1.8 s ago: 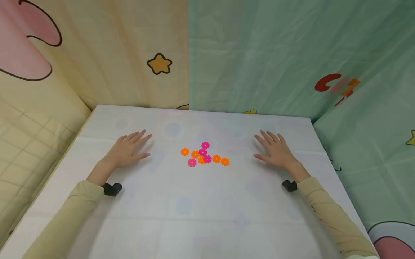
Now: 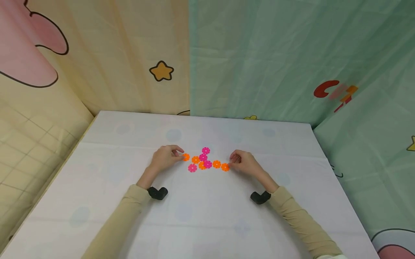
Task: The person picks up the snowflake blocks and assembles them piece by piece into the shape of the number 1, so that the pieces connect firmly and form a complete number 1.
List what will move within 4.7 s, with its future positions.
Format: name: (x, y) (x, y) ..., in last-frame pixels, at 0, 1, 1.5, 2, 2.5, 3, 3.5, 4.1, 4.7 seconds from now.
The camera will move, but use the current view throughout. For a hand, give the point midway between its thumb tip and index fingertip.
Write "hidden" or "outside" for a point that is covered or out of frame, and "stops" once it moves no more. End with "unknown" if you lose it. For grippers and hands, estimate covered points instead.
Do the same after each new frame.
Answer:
orange snowflake block: (185, 157) (185, 156) (186, 156) (186, 156) (186, 154) (196, 150) (203, 144) (207, 143) (207, 143)
orange snowflake block: (226, 167) (225, 167) (225, 166) (225, 166) (225, 166) (219, 153) (216, 141) (214, 139) (213, 138)
left hand: (182, 156) (184, 157) (184, 157) (185, 156) (184, 153) (192, 148) (200, 143) (204, 141) (204, 141)
right hand: (229, 163) (224, 167) (224, 167) (225, 167) (225, 166) (218, 153) (217, 141) (215, 139) (214, 138)

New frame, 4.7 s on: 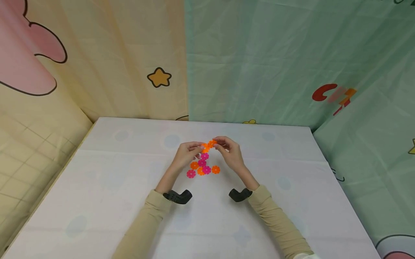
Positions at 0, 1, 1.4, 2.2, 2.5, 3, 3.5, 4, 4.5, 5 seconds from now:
orange snowflake block: (206, 147) (206, 151) (205, 151) (206, 151) (204, 151) (199, 151) (191, 152) (187, 153) (186, 153) (190, 154)
orange snowflake block: (211, 143) (211, 147) (210, 146) (210, 147) (208, 148) (204, 149) (196, 149) (192, 152) (190, 151) (194, 152)
left hand: (202, 146) (203, 149) (202, 149) (203, 150) (201, 149) (202, 152) (194, 151) (189, 154) (187, 154) (192, 155)
right hand: (212, 143) (212, 148) (211, 147) (211, 148) (210, 148) (205, 149) (210, 152) (214, 161) (214, 168) (214, 171)

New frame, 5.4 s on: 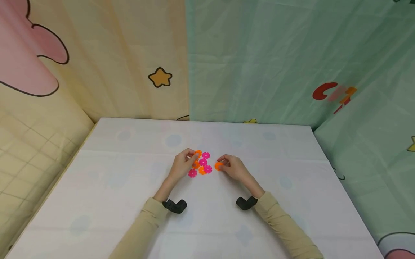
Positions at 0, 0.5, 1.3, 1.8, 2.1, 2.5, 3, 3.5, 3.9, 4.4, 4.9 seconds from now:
orange snowflake block: hidden hidden hidden (198, 156) (198, 156) (197, 154) (195, 152) (194, 153) (194, 156) (195, 159) (188, 157)
orange snowflake block: (219, 166) (219, 157) (213, 149) (211, 148) (210, 148) (210, 146) (207, 144) (205, 144) (205, 146) (203, 150) (195, 148)
right hand: (217, 165) (217, 156) (212, 147) (210, 145) (209, 145) (208, 144) (206, 143) (206, 143) (206, 144) (205, 147) (205, 154)

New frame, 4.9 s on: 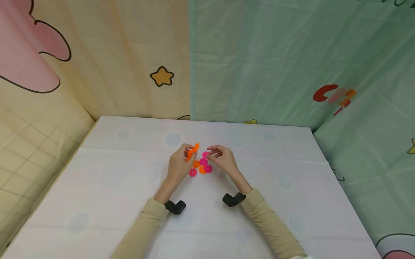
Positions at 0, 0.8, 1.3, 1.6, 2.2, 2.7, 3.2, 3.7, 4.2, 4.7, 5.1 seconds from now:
orange snowflake block: (196, 147) (195, 147) (196, 147) (198, 149) (202, 153) (203, 153) (203, 154) (202, 152) (201, 153) (200, 154) (198, 155)
magenta snowflake block: (208, 168) (208, 168) (212, 165) (213, 158) (213, 149) (211, 148) (209, 150) (208, 149) (207, 150) (205, 150) (203, 152)
left hand: (193, 151) (192, 150) (194, 150) (196, 152) (200, 157) (202, 157) (203, 156) (201, 154) stops
right hand: (206, 153) (205, 168) (209, 165) (211, 157) (212, 148) (209, 145) (208, 147) (206, 146) (205, 147) stops

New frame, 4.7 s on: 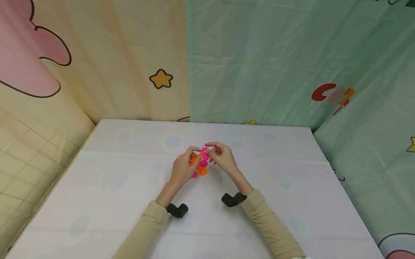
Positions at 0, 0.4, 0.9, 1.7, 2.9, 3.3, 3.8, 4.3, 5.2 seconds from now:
orange snowflake block: (191, 161) (190, 163) (183, 161) hidden hidden hidden hidden hidden hidden
orange snowflake block: (199, 155) (197, 156) (191, 153) (184, 155) (186, 156) (187, 157) (190, 158) (195, 160) (195, 159)
magenta snowflake block: (204, 151) (202, 153) (194, 151) (188, 150) (191, 153) (193, 152) (196, 153) (201, 155) (201, 154)
orange snowflake block: (203, 171) (203, 171) (203, 171) (203, 171) (204, 169) (208, 163) (210, 154) (208, 150) (207, 149)
left hand: (199, 155) (198, 157) (191, 154) (187, 154) (189, 155) (192, 156) (195, 156) (199, 158) (201, 156)
right hand: (204, 149) (203, 151) (203, 155) (201, 169) (204, 168) (206, 161) (208, 152) (208, 147) (206, 147)

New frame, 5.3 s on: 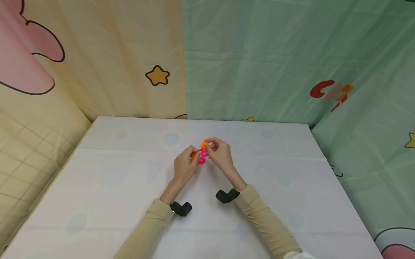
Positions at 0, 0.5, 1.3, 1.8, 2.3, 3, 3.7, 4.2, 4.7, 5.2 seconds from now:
orange snowflake block: (193, 155) (193, 155) (190, 159) (181, 158) (173, 157) (172, 158) (173, 159) hidden hidden hidden
magenta snowflake block: (198, 151) (198, 151) (196, 154) (186, 153) (178, 152) (177, 152) (178, 153) (182, 153) (188, 155) hidden
orange snowflake block: (204, 145) (204, 146) (201, 150) (192, 149) (183, 147) (182, 148) (183, 149) (187, 149) (194, 152) (199, 153)
pink snowflake block: (191, 172) (191, 172) (191, 172) (191, 172) (191, 172) (191, 172) (191, 172) (199, 163) (207, 150) (206, 149)
left hand: (198, 153) (198, 153) (198, 154) (189, 153) (181, 151) (179, 151) (181, 151) (185, 152) (192, 154) (196, 157)
right hand: (203, 144) (204, 144) (201, 147) (198, 151) (193, 166) (189, 169) (189, 172) (196, 164) (204, 149) (204, 147)

